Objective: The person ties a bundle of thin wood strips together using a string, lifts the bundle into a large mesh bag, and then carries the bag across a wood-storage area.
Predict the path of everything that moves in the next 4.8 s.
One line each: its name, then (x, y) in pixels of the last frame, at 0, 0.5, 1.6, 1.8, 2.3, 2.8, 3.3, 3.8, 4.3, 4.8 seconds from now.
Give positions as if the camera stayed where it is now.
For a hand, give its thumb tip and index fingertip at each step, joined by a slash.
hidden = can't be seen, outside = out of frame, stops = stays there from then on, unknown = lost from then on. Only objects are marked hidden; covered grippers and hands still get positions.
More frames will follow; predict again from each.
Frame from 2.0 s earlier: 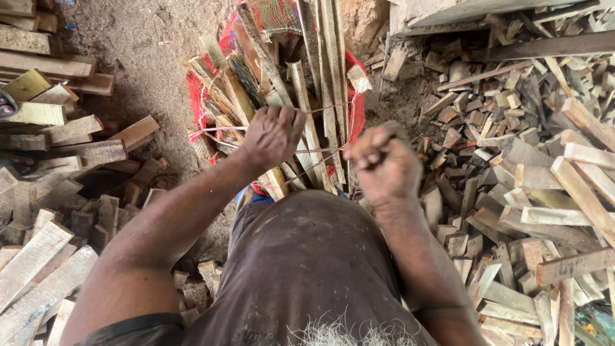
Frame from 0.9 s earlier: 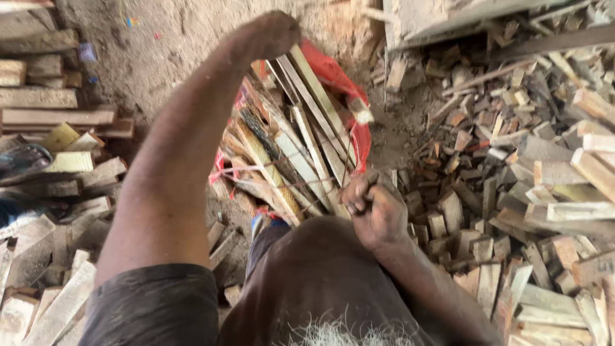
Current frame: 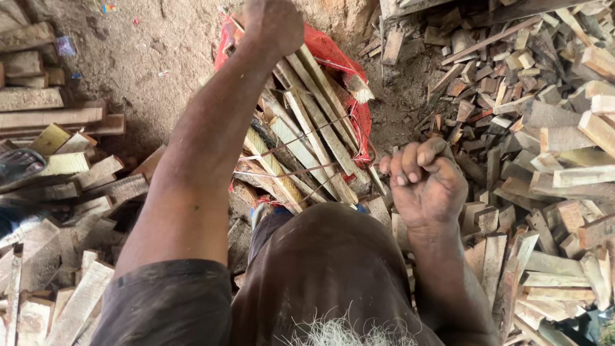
red mesh bag filled with wood strips: (293, 113) (290, 113) (281, 108) (281, 108) (281, 108) (281, 108) (281, 113) (293, 126) (278, 124) (277, 118)
thin reddish string: (325, 167) (334, 167) (293, 171) (360, 179) (310, 182) (288, 184) (254, 171) (251, 167) (245, 168) (251, 162)
left hand: (301, 28)/(287, 33) (314, 31)/(290, 32) (361, 140)/(370, 136) (361, 182)/(373, 168) (324, 216)/(332, 199) (318, 217)/(319, 207) (271, 189)/(283, 178) (217, 164)/(214, 156) (200, 145)/(191, 127) (211, 85)/(220, 79)
right hand: (424, 160)/(425, 163) (431, 163)/(431, 162) (411, 180)/(413, 179) (399, 183)/(400, 185) (349, 212)/(349, 220) (344, 204)/(343, 209) (298, 182)/(277, 169) (268, 157)/(265, 152) (263, 138)/(264, 133) (267, 144)/(266, 144)

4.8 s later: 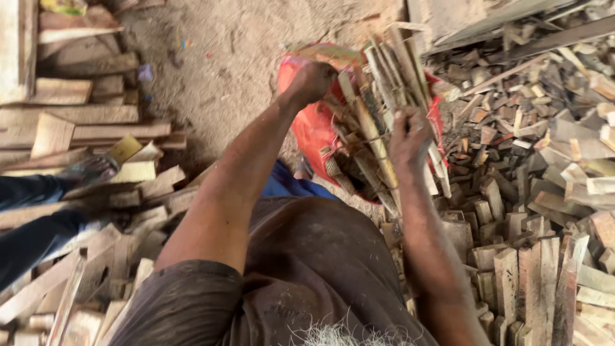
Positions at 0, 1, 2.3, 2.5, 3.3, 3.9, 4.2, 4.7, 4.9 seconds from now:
red mesh bag filled with wood strips: (360, 117) (374, 95) (370, 97) (371, 95) (371, 93) (364, 93) (365, 92) (361, 88) (359, 87)
thin reddish string: (370, 136) (355, 71) (345, 71) (348, 68) (349, 61) (348, 62) (351, 65) stops
left hand: (337, 74)/(341, 71) (342, 73)/(341, 77) (337, 72)/(336, 74) (338, 76)/(337, 76) (339, 70)/(336, 75) (338, 75)/(334, 80) (329, 75)/(336, 80) (336, 86)/(345, 84) (339, 78)/(346, 77)
right hand: (403, 111)/(400, 112) (374, 80)/(374, 77) (356, 80)/(351, 80) (355, 73)/(353, 74) (348, 60)/(349, 55) (342, 60)/(344, 58) (341, 65)/(343, 68) (343, 69)/(343, 70) (346, 70)/(344, 70)

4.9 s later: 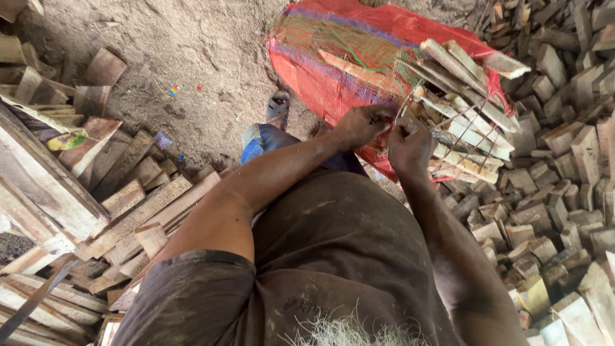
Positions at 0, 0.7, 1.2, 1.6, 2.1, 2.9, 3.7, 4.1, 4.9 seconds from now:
red mesh bag filled with wood strips: (392, 86) (394, 85) (399, 85) (398, 83) (402, 86) (403, 87) (404, 86) (405, 88) (426, 93)
left hand: (389, 126)/(393, 117) (388, 119)/(394, 111) (388, 122)/(397, 119) (381, 125)/(386, 127) (386, 126)/(389, 128) (379, 126)/(382, 126) (386, 120)/(391, 119) (388, 126)/(397, 124) (388, 124)/(381, 121)

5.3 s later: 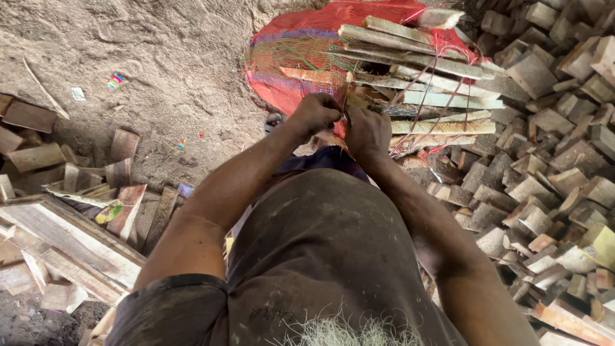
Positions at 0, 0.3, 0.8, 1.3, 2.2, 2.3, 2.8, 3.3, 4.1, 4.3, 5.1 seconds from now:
red mesh bag filled with wood strips: (367, 75) (366, 74) (363, 73) (365, 75) (363, 76) (366, 77) (369, 75) (387, 84) (437, 80) (444, 82) (422, 79)
thin reddish string: (345, 100) (346, 103) (346, 105) (344, 105) (348, 97) (349, 99) (349, 98) (366, 128) (470, 126) (482, 123) (461, 78)
left hand: (339, 113)/(339, 112) (341, 117)/(338, 115) (340, 116)/(339, 115) (332, 108)/(332, 109) (336, 107)/(337, 104) (338, 108)/(338, 105) (341, 105)/(346, 93) (348, 155)/(350, 139) (469, 160)/(469, 154) (483, 161)/(487, 153) (479, 127)/(499, 110)
right hand: (348, 118)/(348, 113) (350, 120)/(348, 116) (350, 119)/(347, 112) (344, 117)/(344, 113) (345, 115)/(350, 103) (345, 114)/(353, 98) (350, 112)/(353, 96) (377, 122)/(376, 112) (422, 97)/(434, 71) (434, 100)/(439, 78) (425, 127)/(427, 118)

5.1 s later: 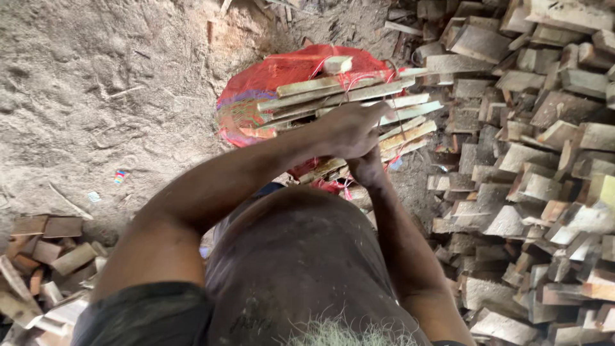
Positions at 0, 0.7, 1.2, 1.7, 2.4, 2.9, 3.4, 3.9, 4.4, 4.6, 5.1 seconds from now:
red mesh bag filled with wood strips: (322, 108) (330, 98) (339, 85) (347, 93) (336, 102) (333, 105) (329, 103) (321, 102) (314, 100) stops
thin reddish string: (348, 98) (366, 121) (358, 103) (360, 119) (352, 134) (353, 133) (352, 132) (351, 131) (346, 141) (344, 139) (353, 145)
left hand: (373, 137)/(388, 116) (356, 101)/(360, 77) (358, 110)/(353, 104) (359, 125)/(354, 104) (337, 132)/(343, 127) (343, 128)/(351, 123) (339, 125)/(344, 123) (338, 124)/(343, 125) (341, 123)/(344, 123) (342, 125)/(343, 123) (340, 122)/(341, 128)
right hand: (343, 147)/(341, 139) (353, 123)/(349, 119) (355, 114)/(352, 111) (366, 113)/(363, 109) (390, 131)/(398, 122) (361, 126)/(362, 131) (358, 131)/(358, 136) (354, 137)/(356, 143) (347, 140)/(345, 145) (339, 145)/(344, 151) (362, 156)/(360, 155)

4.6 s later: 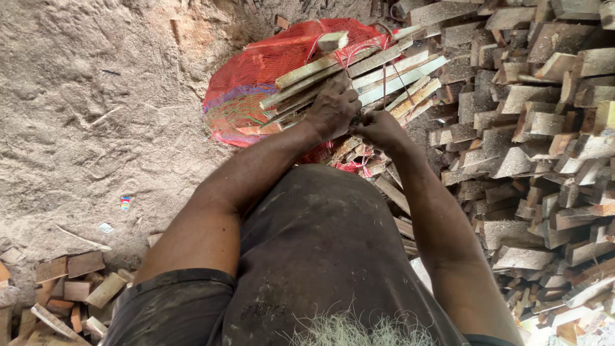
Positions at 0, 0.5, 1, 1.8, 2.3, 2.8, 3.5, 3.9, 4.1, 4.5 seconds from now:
red mesh bag filled with wood strips: (315, 88) (315, 89) (314, 90) (322, 80) (332, 82) (337, 82) (341, 81) (340, 80) (339, 78) (333, 80)
thin reddish string: (356, 123) (365, 126) (348, 138) (348, 116) (382, 113) (377, 111) (373, 109) (375, 105) (378, 103) (378, 100)
left hand: (351, 109)/(352, 107) (347, 106)/(350, 111) (344, 116)/(339, 120) (343, 126)/(338, 123) (353, 125)/(350, 124) (359, 122)/(352, 122) (365, 120)/(359, 118) (366, 116)/(361, 111) stops
right hand: (352, 130)/(357, 134) (376, 135)/(374, 135) (354, 160)/(349, 161) (360, 115)/(356, 118) (389, 117)/(383, 118) (381, 116)/(380, 110) (370, 113)/(369, 118) (375, 115)/(374, 114) (379, 114)/(379, 111) (377, 110)/(379, 106)

